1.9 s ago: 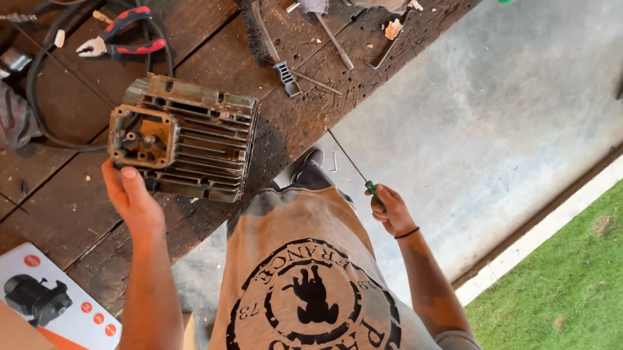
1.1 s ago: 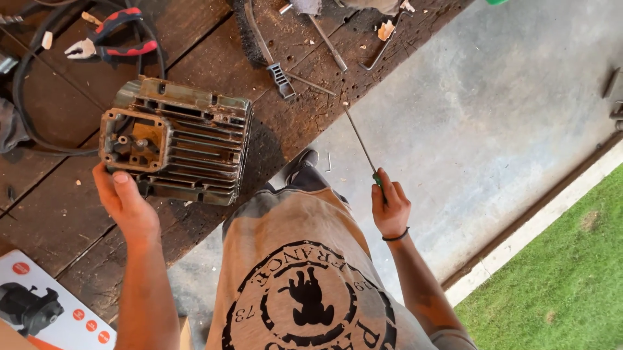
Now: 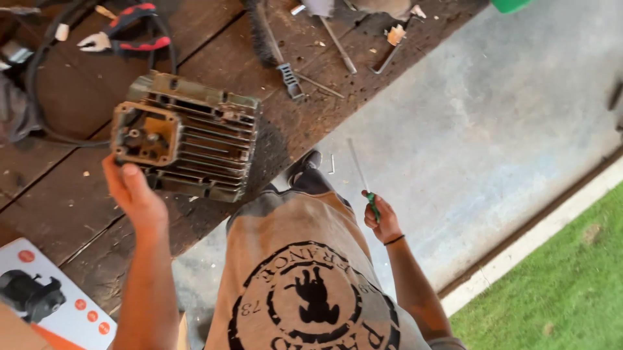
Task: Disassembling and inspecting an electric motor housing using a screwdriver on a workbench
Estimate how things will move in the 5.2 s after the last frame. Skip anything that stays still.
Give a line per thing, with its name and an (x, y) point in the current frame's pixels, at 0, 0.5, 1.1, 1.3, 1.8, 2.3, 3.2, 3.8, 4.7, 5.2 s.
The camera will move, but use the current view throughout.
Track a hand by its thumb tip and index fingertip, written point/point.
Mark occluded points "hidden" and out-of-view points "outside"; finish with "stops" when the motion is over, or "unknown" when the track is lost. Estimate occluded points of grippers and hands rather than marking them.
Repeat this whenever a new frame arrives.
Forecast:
finned metal motor housing: (190, 136) (191, 136) (232, 137) (231, 141) (138, 107) (131, 110) (167, 118) (64, 115) (65, 121) (73, 126)
green-handled screwdriver: (366, 186) (368, 198) (340, 166) (330, 166) (316, 174) (335, 152) (243, 165) (141, 184) (82, 185) (59, 179)
left hand: (128, 166)/(127, 150) (167, 186)/(129, 149) (236, 188)/(228, 177) (245, 197)/(229, 175) (66, 143)/(101, 120) (68, 154)/(112, 135) (136, 167)/(183, 155) outside/(7, 171) (19, 97)/(31, 76) (24, 98)/(32, 77)
right hand: (375, 195)/(362, 193) (377, 203)/(368, 210) (348, 186)/(352, 178) (342, 187)/(344, 180) (331, 193)/(336, 183) (348, 171)/(348, 154) (277, 224)/(285, 194) (162, 246)/(154, 235) (89, 238)/(96, 234) (62, 235)/(92, 235)

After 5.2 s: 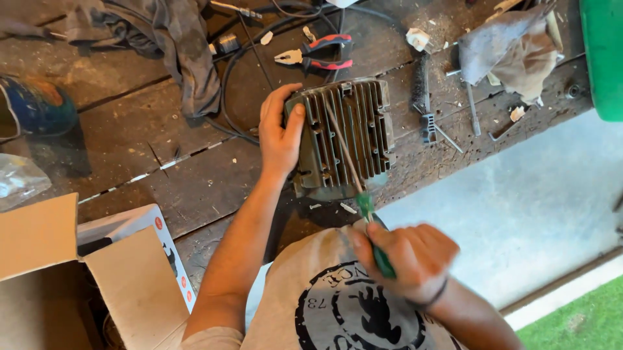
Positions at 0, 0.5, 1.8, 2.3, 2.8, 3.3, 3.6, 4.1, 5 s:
finned metal motor housing: (339, 139) (346, 139) (345, 140) (351, 149) (348, 150) (346, 148) (360, 150) (405, 156) (380, 164)
green-handled screwdriver: (358, 187) (385, 243) (388, 222) (405, 238) (357, 175) (430, 232) (443, 210) (498, 227) (475, 199)
left hand: (298, 105)/(300, 87) (298, 106)/(299, 86) (289, 137)/(283, 119) (296, 139)/(291, 120) (291, 142)/(282, 123) (289, 147)/(280, 124) (299, 149)/(283, 125) (372, 139)/(344, 111) (385, 153)/(354, 118)
right hand: (356, 236)/(378, 242) (390, 287)/(408, 290) (411, 261)/(416, 266) (434, 283)/(443, 278) (374, 219)/(385, 209) (445, 273)/(455, 270) (470, 243)/(476, 242) (531, 258)/(536, 251) (501, 233)/(500, 218)

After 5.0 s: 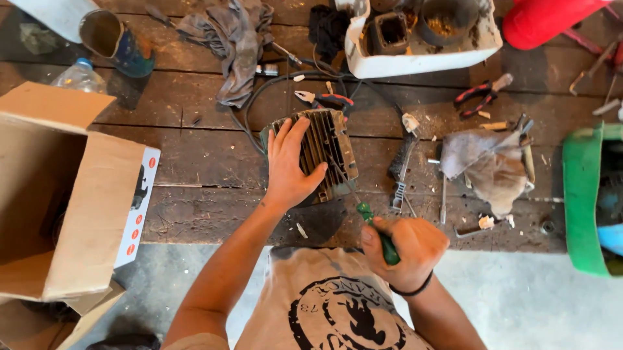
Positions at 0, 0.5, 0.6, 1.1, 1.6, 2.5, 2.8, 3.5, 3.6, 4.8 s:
green-handled screwdriver: (358, 200) (364, 201) (365, 203) (364, 206) (347, 172) (365, 200) (366, 203) (351, 198) (357, 213) (382, 246)
left hand: (326, 163)/(309, 123) (331, 168)/(314, 128) (330, 169)/(314, 129) (313, 158)/(315, 133) (313, 157)/(313, 134) (319, 153)/(319, 140) (318, 153)/(318, 140) (321, 155)/(321, 143) (319, 155)/(320, 145) (323, 156)/(323, 149)
right hand: (364, 230)/(377, 230) (381, 226)/(385, 233) (388, 226)/(391, 236) (382, 232)/(384, 234) (353, 192)/(360, 196) (381, 241)/(384, 237) (375, 234)/(379, 236) (347, 233)/(356, 230) (356, 247)/(363, 242) (402, 289)/(400, 287)

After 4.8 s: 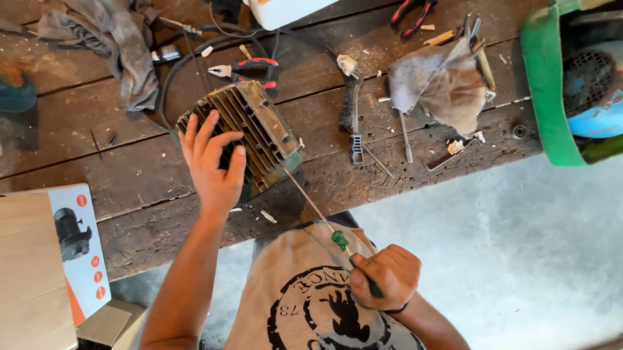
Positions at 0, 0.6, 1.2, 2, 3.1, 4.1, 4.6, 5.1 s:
finned metal motor housing: (240, 139) (235, 141) (235, 141) (237, 146) (310, 98) (308, 103) stops
green-handled screwdriver: (329, 227) (349, 217) (333, 250) (255, 289) (372, 201) (281, 197) (280, 193) (312, 210)
left hand: (239, 146)/(240, 137) (250, 171)/(247, 149) (312, 244)/(315, 230) (194, 194)/(174, 157) (323, 129)/(321, 90) (282, 196)/(290, 193) (283, 193)/(287, 192) (287, 168)/(301, 172)
right hand: (357, 267)/(357, 263) (385, 248)/(381, 243) (377, 279)/(372, 272) (277, 291)/(261, 253) (380, 234)/(383, 213) (316, 208)/(305, 209) (297, 223)/(301, 219) (323, 246)/(325, 228)

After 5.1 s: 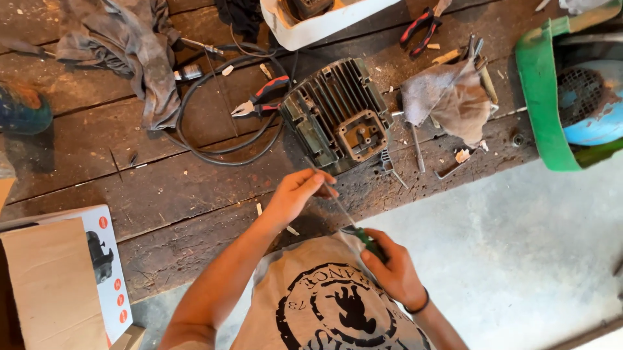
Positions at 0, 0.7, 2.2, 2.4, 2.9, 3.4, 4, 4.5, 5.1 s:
green-handled screwdriver: (349, 218) (350, 213) (330, 187) (331, 184) (333, 177) (325, 173) (326, 176) (351, 192) (343, 176)
left hand: (323, 179)/(335, 182) (333, 166)/(346, 188) (321, 158)/(338, 176) (325, 159)/(340, 171) (323, 147)/(337, 169) (316, 138)/(336, 169) (319, 148)/(334, 177) (346, 161)/(358, 188) (334, 144)/(354, 173)
right hand: (362, 252)/(360, 234) (359, 252)/(356, 235) (339, 226)/(344, 202) (337, 227)/(345, 203) (339, 219)/(342, 197) (329, 212)/(334, 191) (328, 216)/(338, 193) (359, 233)/(365, 208) (351, 211)/(352, 192)

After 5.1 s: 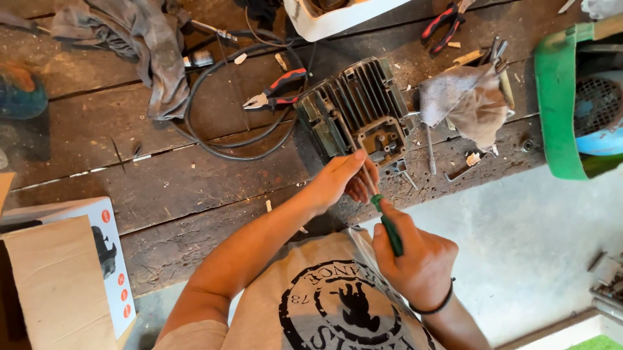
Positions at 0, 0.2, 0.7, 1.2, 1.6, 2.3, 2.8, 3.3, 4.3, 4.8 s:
green-handled screwdriver: (370, 185) (373, 167) (370, 173) (375, 181) (366, 174) (365, 152) (385, 170) (370, 153) (368, 153) (395, 179)
left hand: (361, 150)/(378, 180) (364, 138)/(383, 166) (377, 165)/(396, 192) (376, 160)/(387, 161) (377, 157)/(394, 188) (376, 146)/(394, 167) (374, 165)/(376, 164) (363, 136)/(375, 105) (362, 139)/(372, 109) (358, 143)/(358, 102)
right hand: (380, 223)/(382, 204) (388, 211)/(390, 189) (383, 218)/(388, 197) (386, 223)/(391, 201) (373, 217)/(380, 196) (373, 199)/(377, 179) (393, 210)/(394, 188) (379, 190)/(384, 169) (374, 191)/(380, 171) (406, 222)/(406, 201)

